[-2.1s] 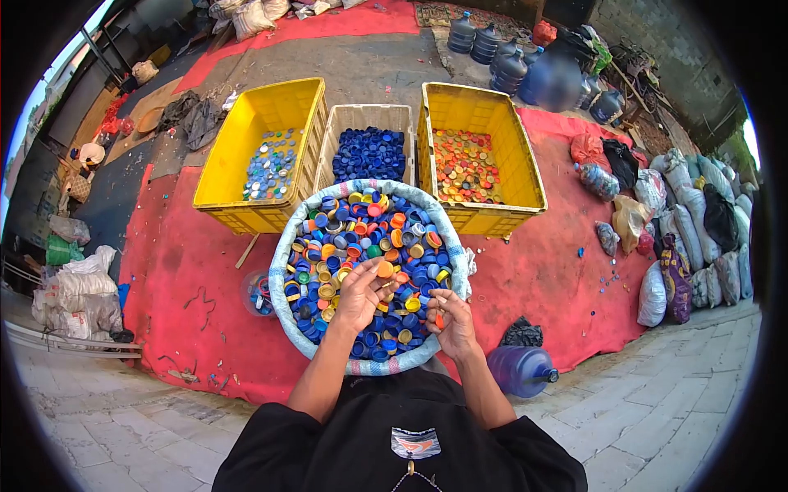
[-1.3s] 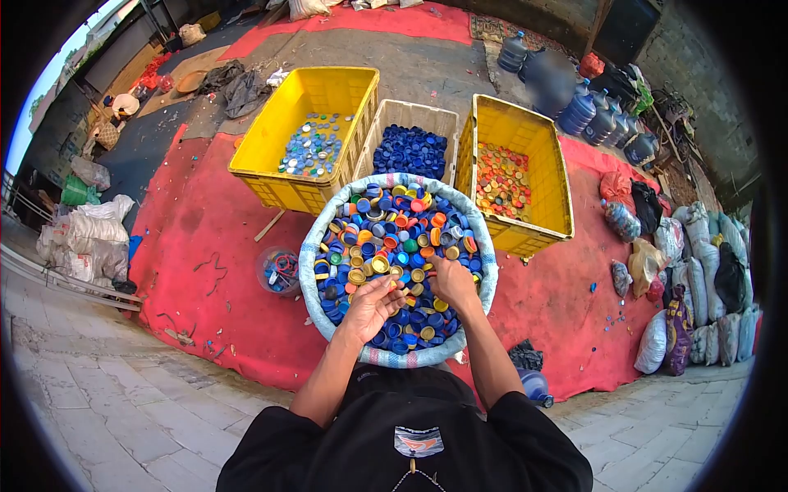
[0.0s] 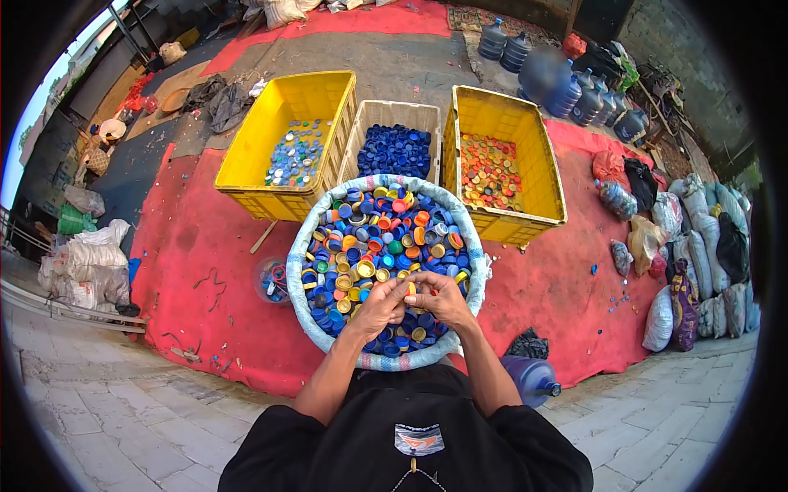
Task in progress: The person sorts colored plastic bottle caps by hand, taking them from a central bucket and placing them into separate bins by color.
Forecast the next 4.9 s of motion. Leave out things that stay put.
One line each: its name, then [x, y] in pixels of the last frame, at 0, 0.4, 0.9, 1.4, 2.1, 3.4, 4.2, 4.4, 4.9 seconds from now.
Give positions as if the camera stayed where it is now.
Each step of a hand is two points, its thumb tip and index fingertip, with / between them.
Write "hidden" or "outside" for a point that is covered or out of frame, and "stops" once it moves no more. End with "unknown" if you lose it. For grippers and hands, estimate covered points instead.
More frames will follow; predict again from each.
orange bottle caps: hidden hidden [430, 269] [469, 278] hidden hidden hidden hidden hidden
red-orange bottle cap: hidden hidden [403, 277] [436, 263] hidden hidden hidden hidden hidden
left hand: [405, 282]/[412, 291] [405, 279]/[413, 290] [392, 267]/[408, 272] [423, 257]/[438, 256] [432, 163]/[455, 171] [365, 293]/[367, 292] [434, 252]/[431, 231] [443, 270]/[434, 252] [444, 286]/[434, 272]
right hand: [405, 299]/[405, 281] [407, 298]/[410, 276] [431, 271]/[424, 264] [482, 272]/[469, 258] [551, 231]/[536, 231] [428, 248]/[442, 223] [496, 297]/[487, 283] [496, 304]/[489, 290] [489, 306]/[484, 292]

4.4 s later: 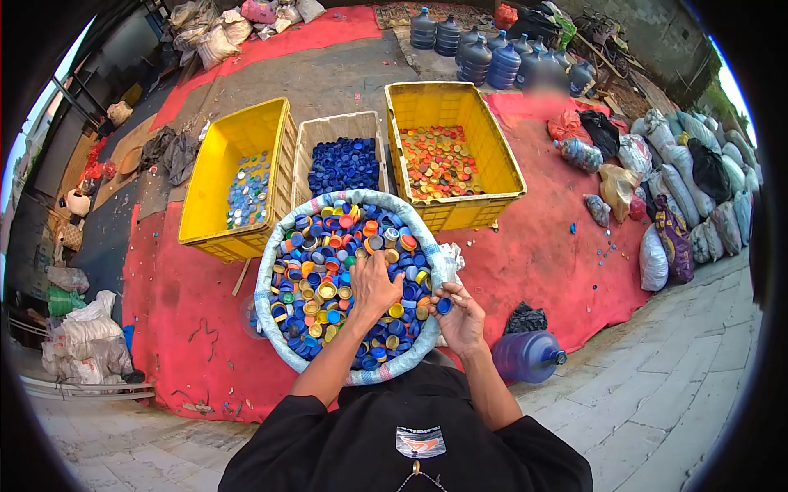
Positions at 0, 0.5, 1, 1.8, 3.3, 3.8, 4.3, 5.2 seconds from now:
dark blue bottle caps: [443, 306] [440, 309] [427, 304] hidden hidden hidden hidden hidden
dark blue bottle caps: hidden hidden [361, 299] [339, 319] hidden hidden hidden hidden
left hand: [400, 275]/[386, 260] [406, 290]/[392, 278] [349, 293]/[358, 287] [336, 309]/[340, 304] [262, 210]/[278, 206] [287, 315]/[287, 315] [310, 328]/[310, 327] [356, 301]/[346, 289]
right hand: [457, 297]/[448, 285] [450, 300]/[443, 288] [412, 305]/[411, 286] [410, 295]/[410, 281] [390, 197]/[385, 190] [386, 294]/[386, 280] [351, 273]/[333, 266] [437, 278]/[430, 265]

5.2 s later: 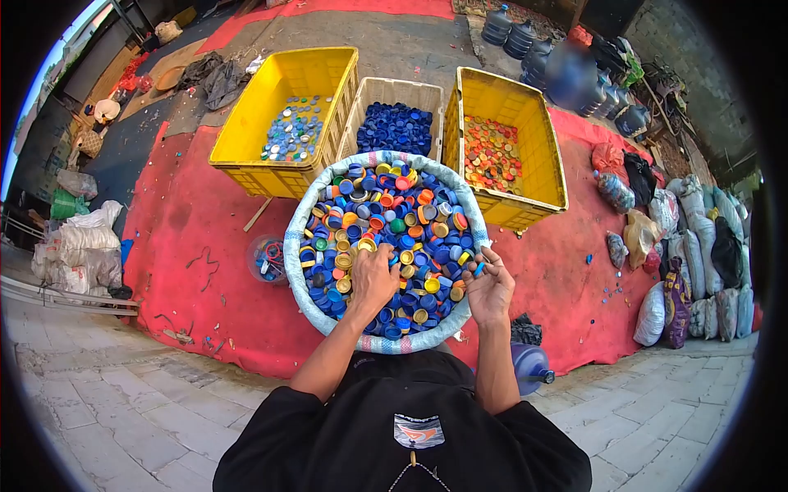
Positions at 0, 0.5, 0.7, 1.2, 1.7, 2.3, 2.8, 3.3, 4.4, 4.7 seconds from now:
light blue bottle caps: [478, 268] [433, 274] [411, 274] [362, 275] [379, 278] [402, 283] [368, 261] hidden hidden hidden
light blue bottle cap: [394, 261] [348, 255] [310, 284] [314, 305] [324, 300] [337, 295] [320, 270] hidden hidden hidden
teal bottle cap: hidden hidden hidden hidden [360, 276] [342, 272] [315, 257] hidden hidden hidden
left hand: [396, 265]/[390, 251] [338, 246]/[342, 241] [304, 262]/[312, 269] [312, 285]/[316, 287] [345, 280]/[352, 288] [331, 273]/[349, 267] [304, 248]/[323, 243] [232, 181]/[259, 176] [371, 259]/[360, 226] [359, 242]/[356, 227]
right hand: [490, 264]/[484, 249] [429, 270]/[435, 261] [386, 281]/[392, 264] [363, 281]/[368, 265] [364, 285]/[372, 261] [410, 255]/[391, 255] [377, 239]/[356, 245] [357, 155]/[365, 150] [435, 289]/[438, 276] [434, 282]/[438, 269]

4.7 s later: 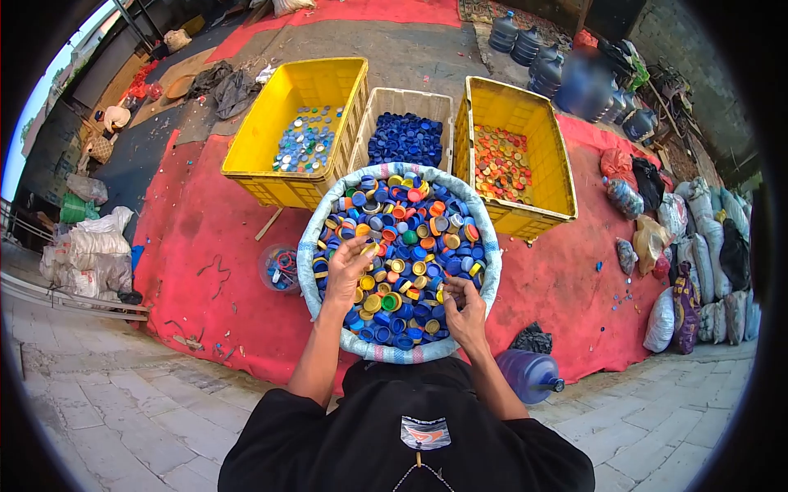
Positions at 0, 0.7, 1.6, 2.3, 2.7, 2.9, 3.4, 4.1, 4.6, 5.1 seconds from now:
gold bottle caps: [368, 250] [348, 312] hidden [345, 298] [366, 282] [370, 280] [358, 265] [344, 301] [368, 293] [491, 285]
gold bottle caps: hidden hidden [442, 296] [457, 286] [447, 293] [447, 296] [445, 293] [426, 268] [414, 251] [519, 298]
left hand: [373, 254]/[369, 239] [343, 288]/[346, 285] [415, 281]/[419, 277] [327, 263]/[343, 261] [378, 280]/[369, 272] [380, 277]/[369, 264] [368, 265]/[362, 257] [330, 280]/[346, 271] [352, 274]/[367, 267] [485, 258]/[500, 264]
right hand: [446, 293]/[449, 281] [410, 274]/[422, 255] [420, 295]/[434, 267] [463, 277]/[456, 269] [458, 282]/[447, 277] [456, 285]/[447, 278] [449, 282]/[443, 276] [408, 271]/[395, 256] [413, 258]/[415, 246] [536, 300]/[525, 282]

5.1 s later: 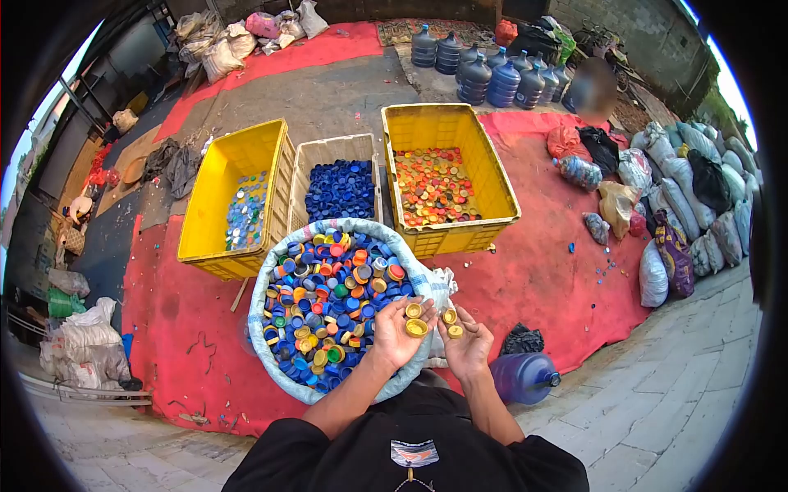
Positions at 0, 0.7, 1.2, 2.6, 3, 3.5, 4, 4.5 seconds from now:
dark blue bottle caps: hidden hidden hidden hidden hidden hidden [313, 360] [299, 376]
left hand: [402, 298]/[422, 298] [322, 215]/[342, 210] [305, 334]/[303, 332] [310, 336]/[316, 331] [320, 345]/[307, 331] [344, 376]/[330, 357] [308, 359]/[307, 348] [293, 356]/[297, 357]
right hand: [470, 323]/[457, 306] [476, 249]/[484, 236] [398, 311]/[394, 296] [321, 350]/[314, 320] [378, 310]/[376, 302] [362, 357]/[365, 346] [352, 390]/[345, 367] [351, 391]/[340, 373]

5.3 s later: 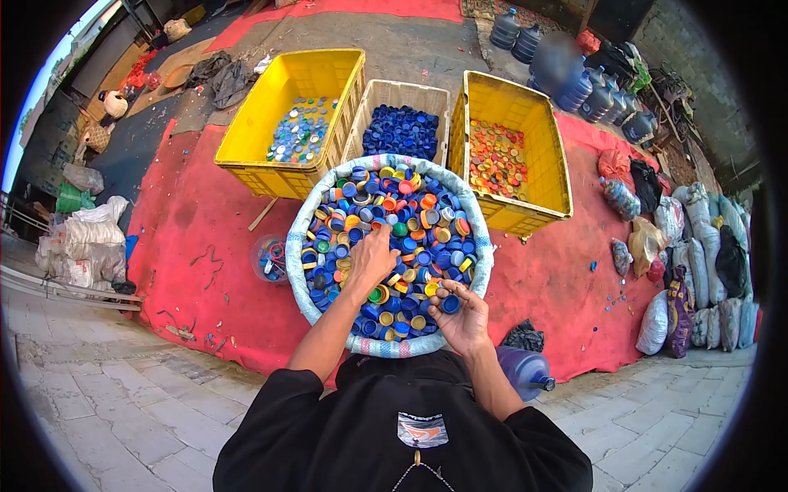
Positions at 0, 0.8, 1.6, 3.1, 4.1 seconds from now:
dark blue bottle caps: [451, 304] [423, 285] hidden hidden hidden
gray bottle cap: hidden hidden hidden [380, 220] [362, 234]
left hand: [397, 251]/[388, 231] [367, 257]/[385, 256] [325, 222]/[335, 225] [382, 230]/[380, 210] [351, 219]/[374, 222]
right hand: [461, 287]/[446, 281] [425, 262]/[417, 261] [461, 243]/[468, 229] [472, 268]/[462, 252] [456, 226]/[461, 205]

